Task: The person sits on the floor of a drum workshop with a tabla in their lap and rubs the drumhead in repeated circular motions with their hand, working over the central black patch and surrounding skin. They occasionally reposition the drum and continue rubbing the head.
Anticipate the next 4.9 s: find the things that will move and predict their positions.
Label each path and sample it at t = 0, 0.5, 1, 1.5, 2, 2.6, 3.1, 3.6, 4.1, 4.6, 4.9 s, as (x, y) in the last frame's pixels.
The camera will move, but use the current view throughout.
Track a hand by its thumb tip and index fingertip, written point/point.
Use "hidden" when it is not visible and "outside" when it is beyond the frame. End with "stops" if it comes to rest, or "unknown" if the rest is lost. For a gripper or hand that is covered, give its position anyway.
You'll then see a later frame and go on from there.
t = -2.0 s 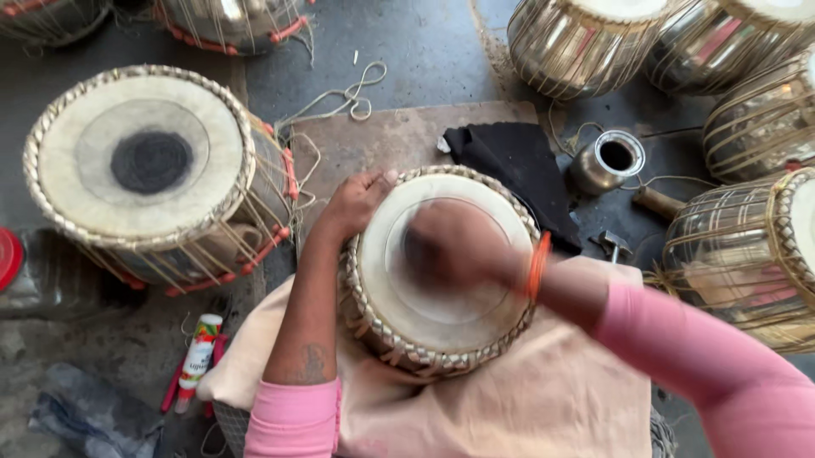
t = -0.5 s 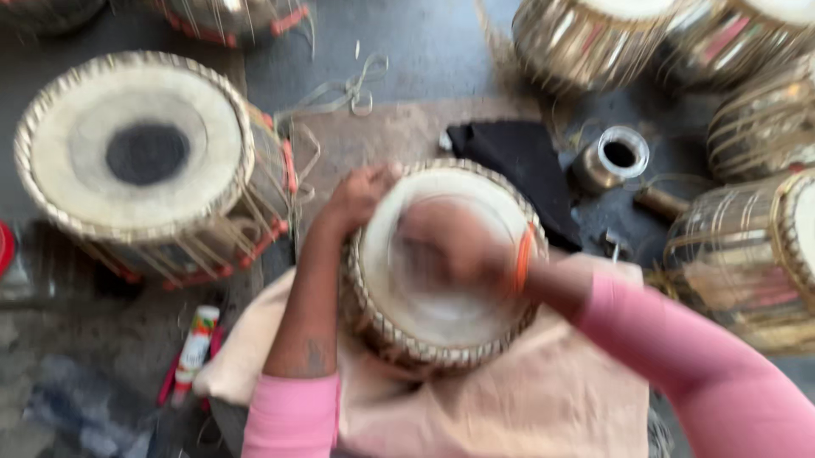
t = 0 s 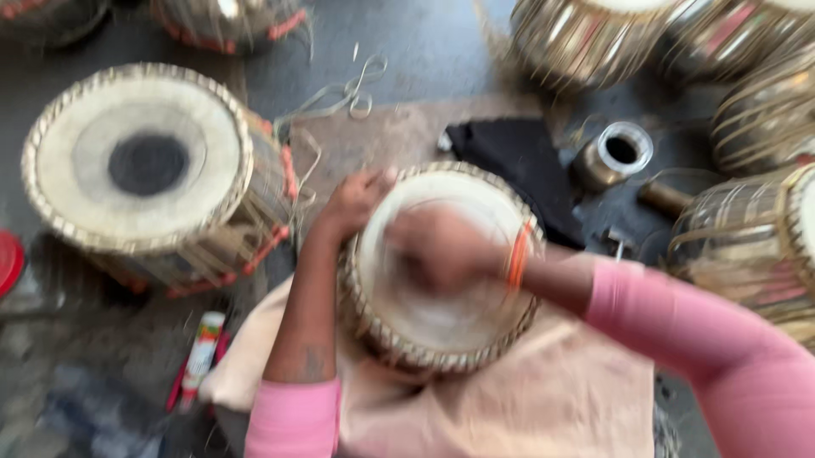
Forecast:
right hand: (409, 235)/(409, 209) (400, 250)/(381, 232) (386, 262)/(383, 240) (392, 251)/(379, 232) (397, 233)/(387, 207) (388, 214)/(390, 195) (392, 228)/(386, 204) (400, 250)/(398, 229) (407, 289)/(425, 266) (413, 291)/(425, 264) (418, 306)/(423, 276)

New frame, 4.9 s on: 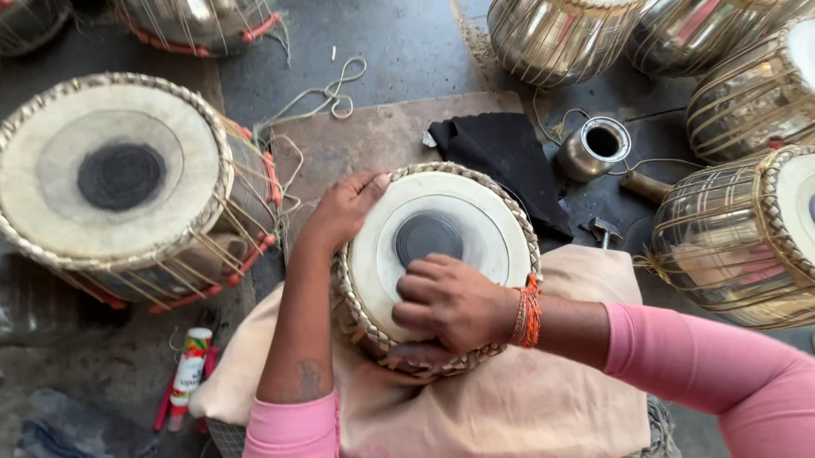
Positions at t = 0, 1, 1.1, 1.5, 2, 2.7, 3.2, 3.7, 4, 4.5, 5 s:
right hand: (408, 307)/(412, 276) (420, 238)/(429, 215) (419, 234)/(427, 215) (416, 243)/(420, 216) (423, 300)/(418, 272) (412, 319)/(427, 289) (407, 226)/(404, 189) (402, 295)/(393, 265) (404, 232)/(404, 208) (393, 244)/(375, 214) (395, 259)/(369, 233)

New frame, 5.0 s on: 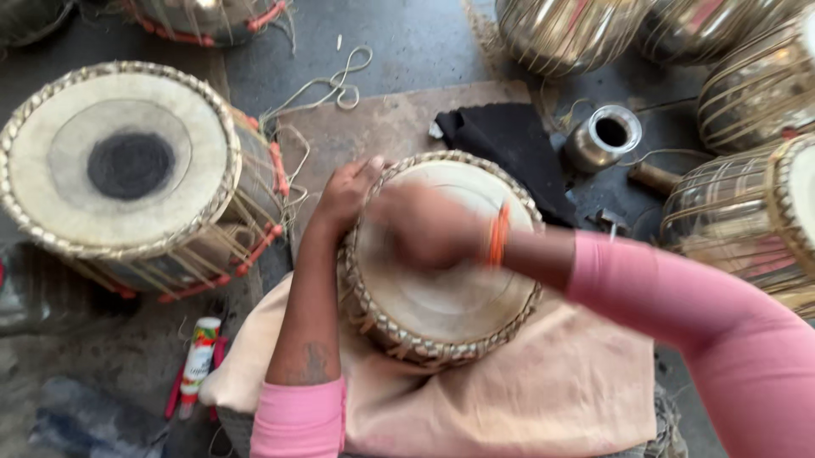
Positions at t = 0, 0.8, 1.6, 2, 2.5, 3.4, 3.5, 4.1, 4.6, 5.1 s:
right hand: (400, 248)/(374, 223) (382, 282)/(387, 250) (386, 214)/(381, 184) (379, 232)/(372, 201) (382, 257)/(365, 242) (397, 230)/(391, 206) (403, 265)/(393, 241) (432, 268)/(428, 244) (427, 275)/(417, 251) (394, 228)/(391, 204)

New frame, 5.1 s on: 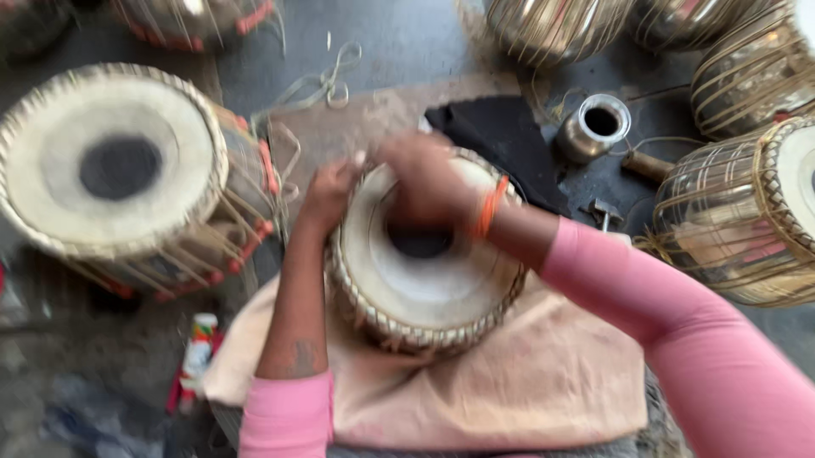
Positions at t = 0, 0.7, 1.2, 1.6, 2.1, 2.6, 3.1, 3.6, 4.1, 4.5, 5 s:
left hand: (362, 157)/(370, 166) (390, 194)/(386, 179) (395, 176)/(392, 165) (428, 206)/(423, 201) (429, 209)/(418, 202) (440, 231)/(424, 221) (435, 206)/(413, 198) (449, 222)/(422, 209) (410, 172)/(401, 173) (442, 201)/(415, 189) (459, 243)/(433, 228)
right hand: (381, 221)/(377, 198) (448, 172)/(450, 143) (454, 177)/(461, 156) (460, 177)/(463, 156) (459, 174)/(465, 153) (460, 173)/(465, 153) (457, 170)/(463, 151) (458, 172)/(463, 152) (459, 160)/(462, 146) (458, 166)/(464, 146) (460, 171)/(463, 151)

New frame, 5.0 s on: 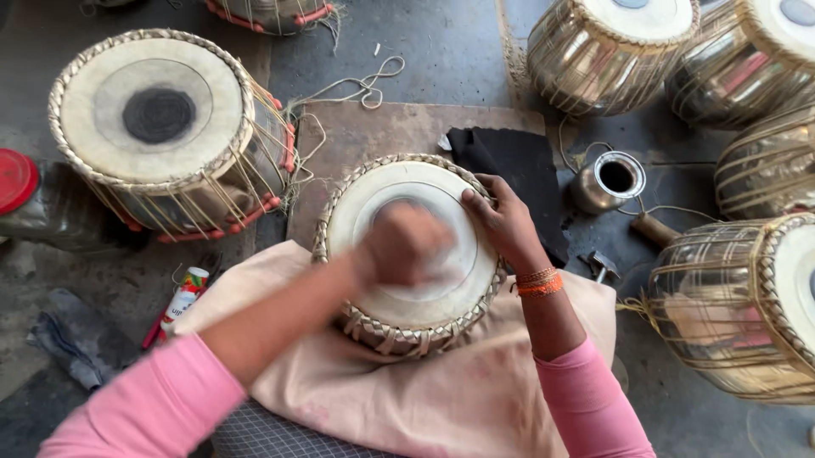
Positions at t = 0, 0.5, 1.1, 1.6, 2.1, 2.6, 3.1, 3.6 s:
left hand: (448, 260)/(427, 241) (437, 222)/(419, 210) (428, 200)/(418, 195) (448, 220)/(440, 208) (456, 216)/(450, 208) (445, 205)/(438, 197) (447, 221)/(441, 217) (445, 215)/(430, 202)

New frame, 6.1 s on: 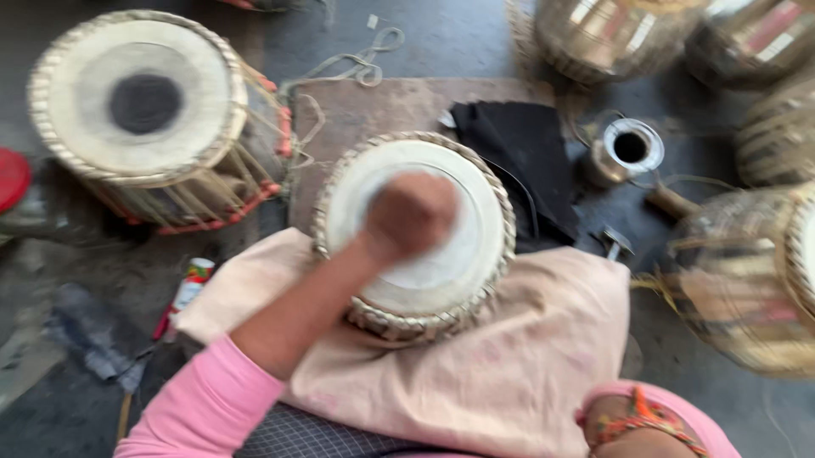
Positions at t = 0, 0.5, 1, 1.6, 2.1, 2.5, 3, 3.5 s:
left hand: (434, 196)/(426, 203) (424, 181)/(417, 186) (464, 221)/(442, 183) (431, 176)/(425, 166) (428, 159)/(423, 156) (440, 168)/(435, 159) (442, 177)/(437, 162) (441, 176)/(434, 157)

